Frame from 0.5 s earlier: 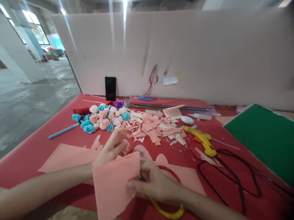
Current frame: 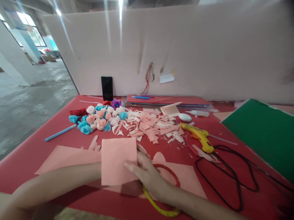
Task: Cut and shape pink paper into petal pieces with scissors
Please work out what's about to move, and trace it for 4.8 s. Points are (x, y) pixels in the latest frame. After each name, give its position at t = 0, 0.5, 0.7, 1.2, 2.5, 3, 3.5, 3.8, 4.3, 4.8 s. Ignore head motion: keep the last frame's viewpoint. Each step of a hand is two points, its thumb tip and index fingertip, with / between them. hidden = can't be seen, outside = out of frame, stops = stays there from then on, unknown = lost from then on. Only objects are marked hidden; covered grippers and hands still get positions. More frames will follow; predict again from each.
folded pink paper square: (119, 161) (123, 160) (124, 175) (127, 181) (144, 133) (136, 134) (137, 122) (140, 128) (138, 131) (136, 135)
right hand: (124, 161)/(115, 154) (135, 160)/(128, 158) (140, 165)/(132, 167) (145, 167)/(133, 165) (146, 136)/(147, 141) (153, 130)/(153, 140) (153, 126)/(152, 133) (154, 128)/(153, 130) (149, 132)/(149, 132) (148, 132)/(148, 136)

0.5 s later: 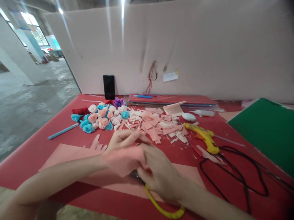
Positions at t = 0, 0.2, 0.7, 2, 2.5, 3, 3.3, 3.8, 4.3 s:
folded pink paper square: (125, 159) (126, 175) (129, 181) (146, 133) (138, 133) (139, 121) (142, 127) (141, 131) (138, 134)
left hand: (144, 130)/(144, 142) (138, 130)/(145, 126) (123, 123)/(153, 123) (135, 134)/(132, 145) (129, 128)/(120, 140) (131, 130)/(132, 130) (131, 132)/(132, 120) (135, 137)/(139, 127) (133, 129)/(127, 138)
right hand: (137, 160)/(130, 158) (143, 166)/(134, 167) (148, 167)/(135, 165) (149, 136)/(150, 141) (156, 130)/(157, 140) (156, 126)/(155, 132) (157, 128)/(156, 130) (152, 131)/(152, 132) (150, 132)/(151, 135)

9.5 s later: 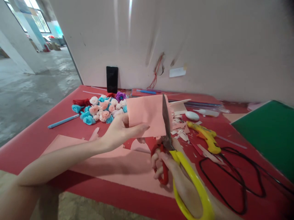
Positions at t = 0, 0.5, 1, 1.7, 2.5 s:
scissors with red and yellow handles: hidden hidden (168, 143) (188, 128) (198, 127)
folded pink paper square: (148, 116) (148, 118) (147, 121) (148, 125) (151, 125)
left hand: (149, 126)/(141, 137) (150, 128)/(140, 137) (151, 129)/(142, 133) (151, 132)/(150, 130) (146, 129)/(153, 131)

